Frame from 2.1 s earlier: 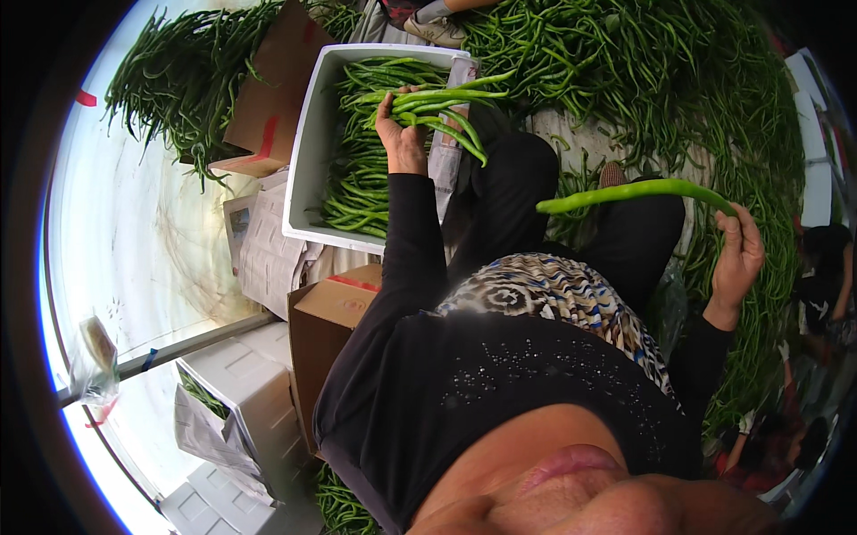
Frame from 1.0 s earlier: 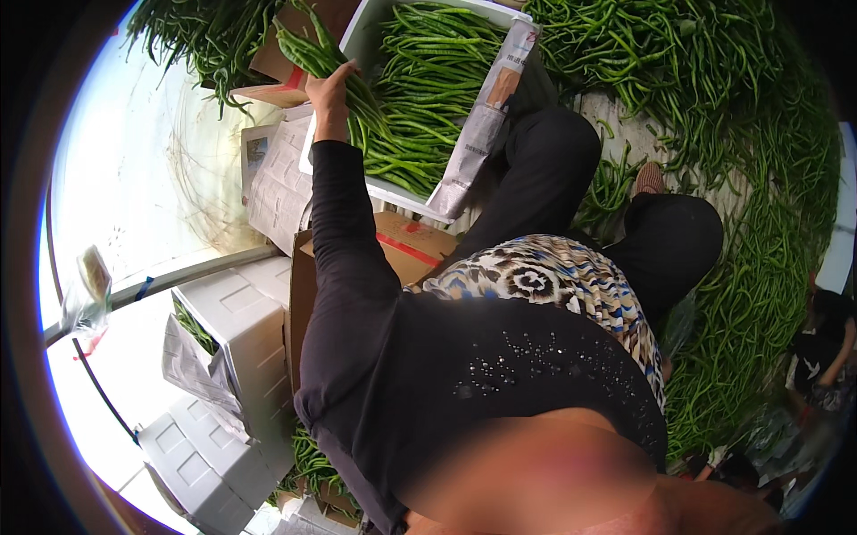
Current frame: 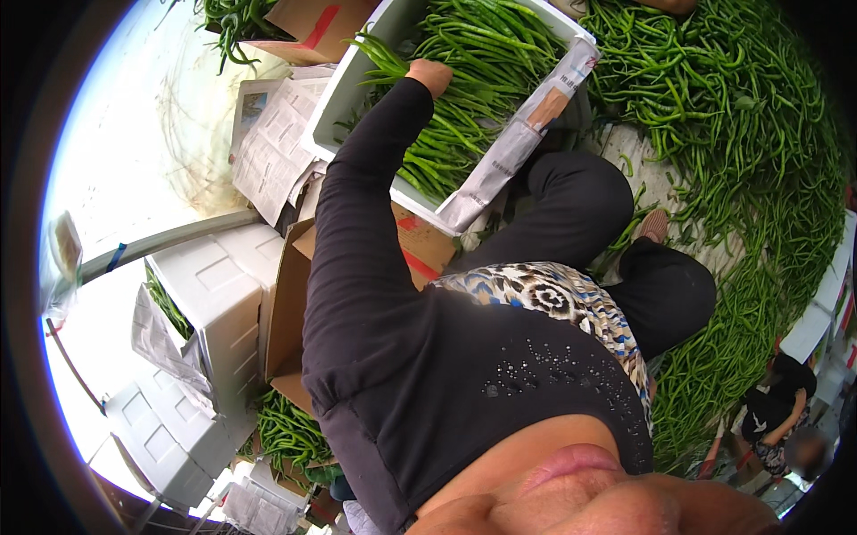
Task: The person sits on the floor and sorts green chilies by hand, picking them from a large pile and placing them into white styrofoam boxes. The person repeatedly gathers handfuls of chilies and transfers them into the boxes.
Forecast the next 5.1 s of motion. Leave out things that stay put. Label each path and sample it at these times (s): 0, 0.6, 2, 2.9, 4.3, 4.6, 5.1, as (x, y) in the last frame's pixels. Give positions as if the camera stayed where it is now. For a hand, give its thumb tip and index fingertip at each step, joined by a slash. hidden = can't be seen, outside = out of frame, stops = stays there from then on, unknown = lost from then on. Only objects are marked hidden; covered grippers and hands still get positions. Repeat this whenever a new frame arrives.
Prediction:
large handful of green chilies: (418, 83) (434, 103) hidden hidden hidden hidden hidden
dark green chili: hidden hidden (383, 60) (740, 126) (633, 338) hidden hidden
clear plastic bag of chilies: (657, 374) (657, 374) (657, 374) (657, 374) (629, 354) (643, 372) (617, 359)
left hand: (432, 83)/(432, 84) (435, 116)/(445, 104) (378, 50)/(377, 54) (705, 112)/(719, 93) (609, 335)/(607, 336) (604, 378)/(604, 377) (658, 298)/(683, 287)
right hand: (631, 376)/(638, 367) (638, 368)/(636, 367) (649, 355)/(649, 352) (731, 303)/(765, 301) (661, 402)/(660, 399) (658, 410)/(662, 413) (617, 349)/(633, 356)

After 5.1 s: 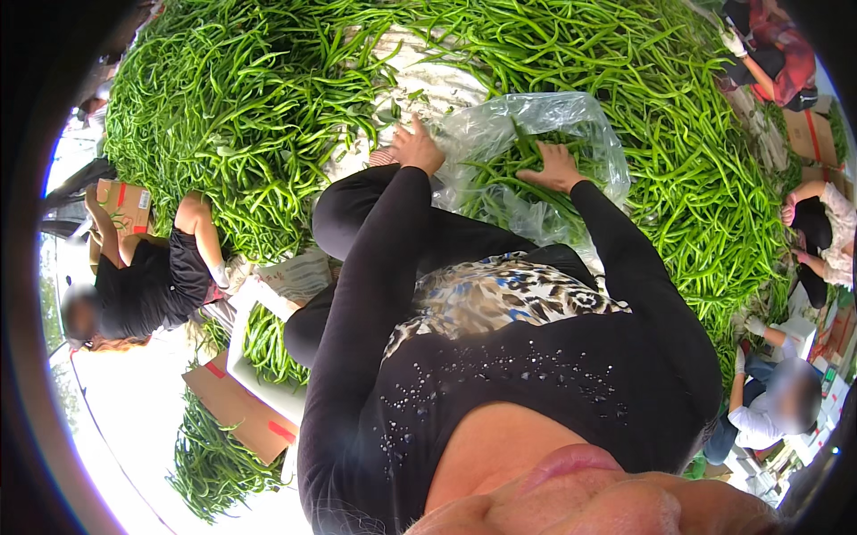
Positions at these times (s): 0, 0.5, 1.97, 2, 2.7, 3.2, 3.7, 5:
clear plastic bag of chilies: (536, 174) (533, 151) hidden hidden (527, 134) (527, 134) (527, 134) hidden
light green chili: hidden hidden hidden hidden (287, 233) (325, 232) hidden hidden
left hand: (440, 151)/(416, 124) (467, 150)/(473, 148) (266, 195)/(276, 192) (268, 195)/(276, 191) (305, 228)/(310, 221) (344, 253)/(351, 248) (307, 184)/(300, 179) (358, 245)/(365, 229)
right hand: (522, 177)/(540, 141) (520, 170)/(522, 140) (264, 175)/(273, 170) (264, 177)/(272, 173) (420, 34)/(427, 37) (658, 48)/(655, 51) (588, 163)/(589, 156) (277, 192)/(280, 195)

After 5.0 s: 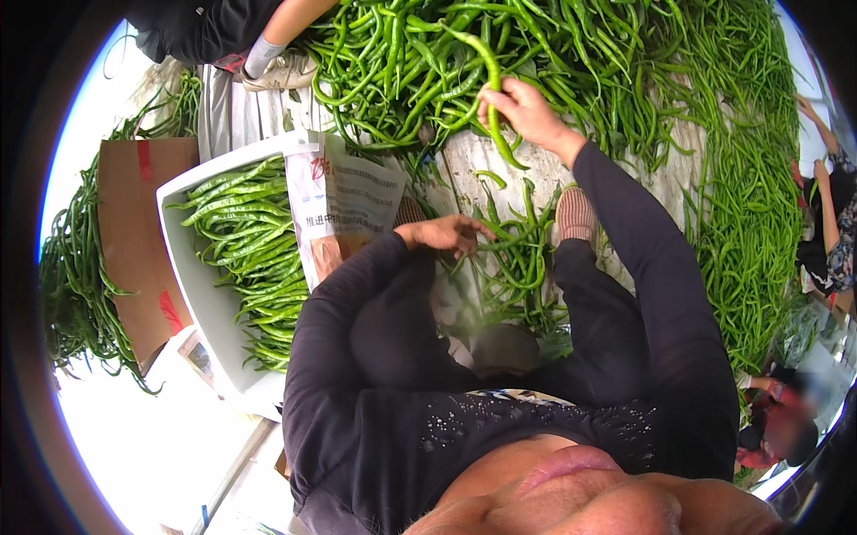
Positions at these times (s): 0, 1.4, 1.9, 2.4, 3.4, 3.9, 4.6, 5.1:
wavy light green chili: (493, 88) (490, 221) hidden hidden hidden hidden hidden hidden
small bunch of green chilies: hidden (436, 214) (464, 205) (483, 216) (438, 152) (429, 197) (448, 226) (439, 228)
long curved green chili: hidden hidden hidden hidden (552, 208) (534, 254) (512, 269) (512, 269)
left hand: (471, 251)/(490, 240) (447, 182)/(452, 193) (488, 205)/(502, 180) (506, 213)/(505, 209) (459, 146)/(452, 149) (453, 157)/(458, 170) (473, 198)/(483, 198) (461, 219)/(477, 214)
right hand: (486, 96)/(480, 98) (506, 160)/(523, 143) (508, 197)/(514, 215) (506, 97)/(499, 109) (543, 151)/(526, 155) (535, 219)/(536, 232) (506, 127)/(507, 117) (520, 186)/(518, 171)

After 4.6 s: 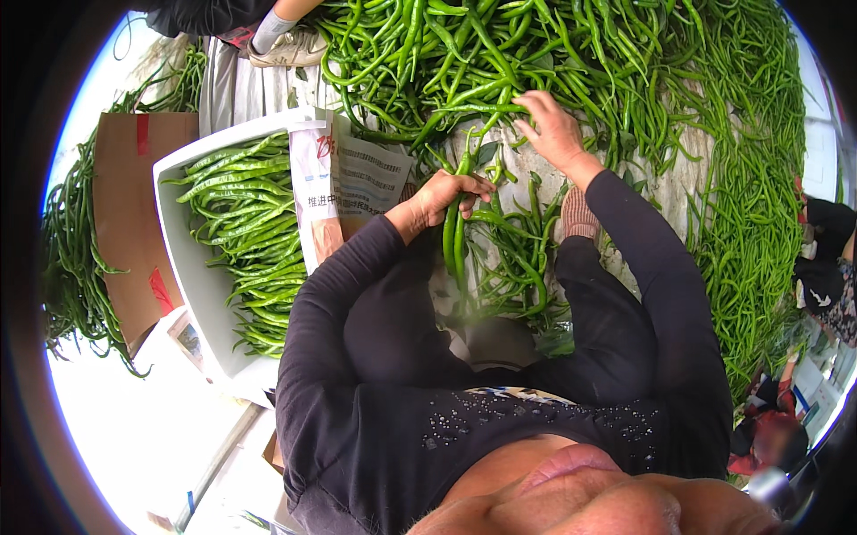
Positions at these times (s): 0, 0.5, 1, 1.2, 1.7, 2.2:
small bunch of green chilies: (455, 214) (448, 215) (448, 215) (443, 177) (467, 158) (435, 191)
straight green chili: hidden (478, 90) (474, 111) (484, 130) (496, 114) (445, 156)
left hand: (483, 188)/(493, 188) (471, 207)/(487, 204) (474, 210)/(487, 206) (462, 148)/(480, 133) (504, 164)/(504, 153) (459, 173)/(455, 168)
right hand: (521, 119)/(523, 109) (532, 179)/(530, 164) (524, 94)/(514, 91) (522, 125)/(515, 123) (529, 83)/(554, 52) (544, 98)/(545, 86)

